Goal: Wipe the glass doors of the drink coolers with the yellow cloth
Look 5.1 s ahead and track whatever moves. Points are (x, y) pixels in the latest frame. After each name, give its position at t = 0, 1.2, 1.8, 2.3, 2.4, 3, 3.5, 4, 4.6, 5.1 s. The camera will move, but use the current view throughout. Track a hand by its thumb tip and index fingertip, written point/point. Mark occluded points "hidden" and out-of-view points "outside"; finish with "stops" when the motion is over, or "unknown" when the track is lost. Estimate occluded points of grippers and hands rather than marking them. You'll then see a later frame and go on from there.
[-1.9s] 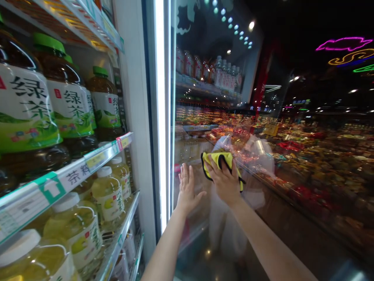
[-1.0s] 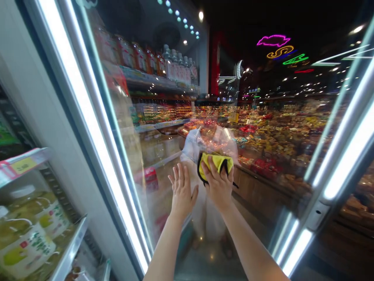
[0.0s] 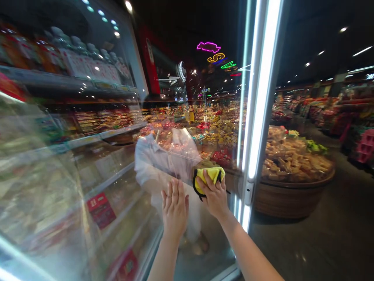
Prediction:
yellow cloth with black trim: (209, 180) (226, 168) (213, 181) (209, 183) (210, 177) (189, 179) (168, 189) (152, 203) (134, 217) (107, 229)
left hand: (185, 195)/(179, 183) (201, 180)/(199, 167) (191, 199)/(190, 182) (182, 205)/(181, 187) (173, 210)/(172, 192) (154, 222)/(154, 202) (133, 231)/(125, 216) (124, 240)/(115, 223) (106, 254)/(72, 249) (99, 263)/(55, 266)
right hand: (205, 190)/(197, 174) (221, 181)/(219, 165) (212, 191)/(206, 177) (203, 191)/(200, 177) (203, 186)/(203, 172) (182, 192)/(180, 175) (162, 205)/(156, 189) (153, 215)/(140, 203) (133, 228)/(111, 223) (109, 241)/(78, 242)

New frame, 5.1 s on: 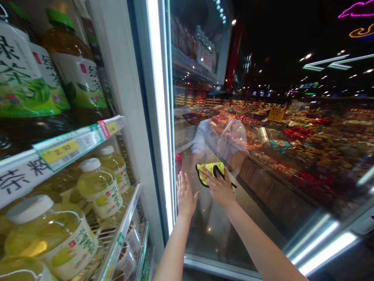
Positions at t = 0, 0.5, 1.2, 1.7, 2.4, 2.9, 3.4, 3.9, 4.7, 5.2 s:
yellow cloth with black trim: (211, 173) (200, 172) (192, 184) (212, 192) (255, 182) (263, 192) (283, 200) (310, 211) (318, 223) (314, 220)
left hand: (196, 189)/(185, 174) (185, 190)/(176, 175) (174, 205)/(173, 185) (189, 198)/(185, 183) (225, 193)/(226, 177) (231, 191)/(236, 178) (264, 202)/(278, 190) (273, 202)/(291, 191) (281, 214)/(294, 201) (285, 212)/(294, 201)
right hand: (209, 181)/(198, 169) (193, 179)/(182, 169) (186, 191)/(174, 184) (210, 198)/(197, 190) (244, 194)/(242, 179) (252, 199)/(256, 183) (277, 207)/(280, 191) (297, 207)/(308, 196) (305, 220)/(317, 210) (301, 222)/(308, 209)

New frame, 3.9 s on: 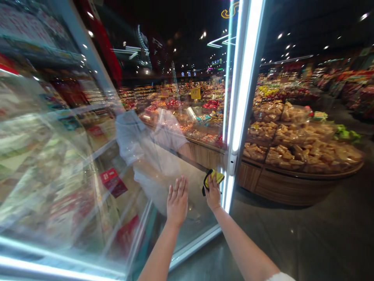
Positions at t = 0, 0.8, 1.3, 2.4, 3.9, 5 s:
yellow cloth with black trim: (213, 180) (220, 186) (219, 183) (218, 181) (193, 188) (171, 194)
left hand: (182, 196)/(187, 180) (192, 200)/(194, 185) (196, 195)/(195, 186) (198, 195)/(198, 191) (174, 205)/(167, 198) (154, 214)/(151, 208)
right hand: (206, 183)/(209, 170) (214, 188)/(217, 177) (215, 189)/(214, 179) (214, 183)/(214, 177) (188, 192)/(182, 189) (164, 202)/(158, 196)

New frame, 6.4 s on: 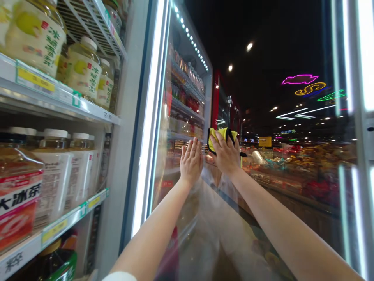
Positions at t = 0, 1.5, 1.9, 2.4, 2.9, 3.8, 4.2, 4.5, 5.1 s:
yellow cloth with black trim: (223, 140) (190, 143) (187, 144) (173, 150) (171, 163) (187, 183) (207, 175) (221, 196) (245, 178)
left hand: (200, 156)/(201, 141) (178, 173)/(171, 159) (171, 173)/(164, 158) (167, 182)/(159, 168) (166, 194)/(158, 180) (169, 197)/(163, 184) (178, 193)/(168, 179) (187, 195)/(184, 178) (209, 194)/(209, 178)
right hand: (212, 153)/(210, 138) (180, 152)/(174, 142) (177, 153)/(169, 143) (163, 159)/(154, 151) (158, 172)/(151, 166) (179, 194)/(168, 185) (199, 186)/(189, 174) (215, 206)/(202, 195) (235, 190)/(232, 173)

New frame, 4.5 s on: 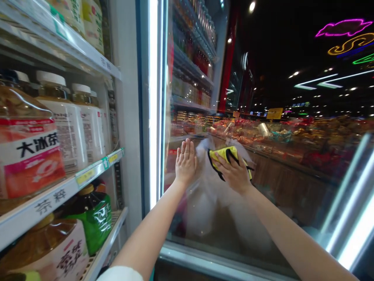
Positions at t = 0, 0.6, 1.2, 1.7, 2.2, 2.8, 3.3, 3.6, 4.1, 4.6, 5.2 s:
yellow cloth with black trim: (227, 159) (254, 143) (264, 159) (286, 166) (314, 176) (338, 178) (326, 196) (319, 208) (303, 201) (277, 188) (251, 174)
left hand: (194, 157)/(192, 142) (216, 157)/(218, 142) (241, 160)/(244, 145) (254, 164)/(261, 149) (274, 169)/(287, 157) (287, 187)/(302, 176) (284, 198)/(301, 189) (275, 200)/(288, 189) (256, 198)/(264, 184) (242, 199)/(248, 183) (229, 196)/(233, 180)
right hand: (220, 167)/(209, 158) (241, 154)/(240, 139) (255, 167)/(254, 152) (276, 173)/(275, 158) (298, 181)/(299, 164) (317, 184)/(324, 168) (309, 207)/(312, 190) (307, 214)/(303, 196) (286, 206)/(287, 189) (265, 197)/(261, 180) (239, 184)/(240, 167)

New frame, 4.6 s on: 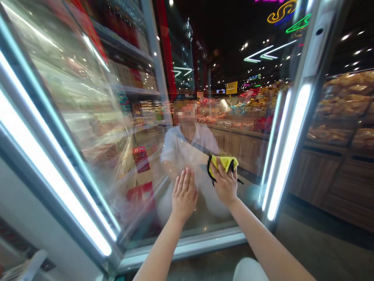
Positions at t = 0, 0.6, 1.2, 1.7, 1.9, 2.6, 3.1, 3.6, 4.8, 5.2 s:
yellow cloth with black trim: (223, 166) (194, 162) (185, 170) (174, 164) (178, 166) (154, 167) (149, 173) (129, 179) (129, 199) (125, 214)
left hand: (194, 188)/(193, 172) (179, 190)/(175, 174) (197, 182)/(193, 168) (184, 172)/(186, 157) (194, 174)/(195, 160) (173, 176)/(171, 164) (168, 180)/(162, 168) (149, 185)/(141, 174) (143, 201)/(135, 190) (141, 212)/(130, 203)
right hand: (215, 178)/(207, 164) (184, 176)/(182, 158) (219, 171)/(209, 152) (207, 179)/(203, 164) (207, 179)/(200, 166) (206, 183)/(200, 169) (196, 188)/(190, 173) (185, 192)/(179, 175) (183, 199)/(179, 182) (183, 201)/(179, 182)

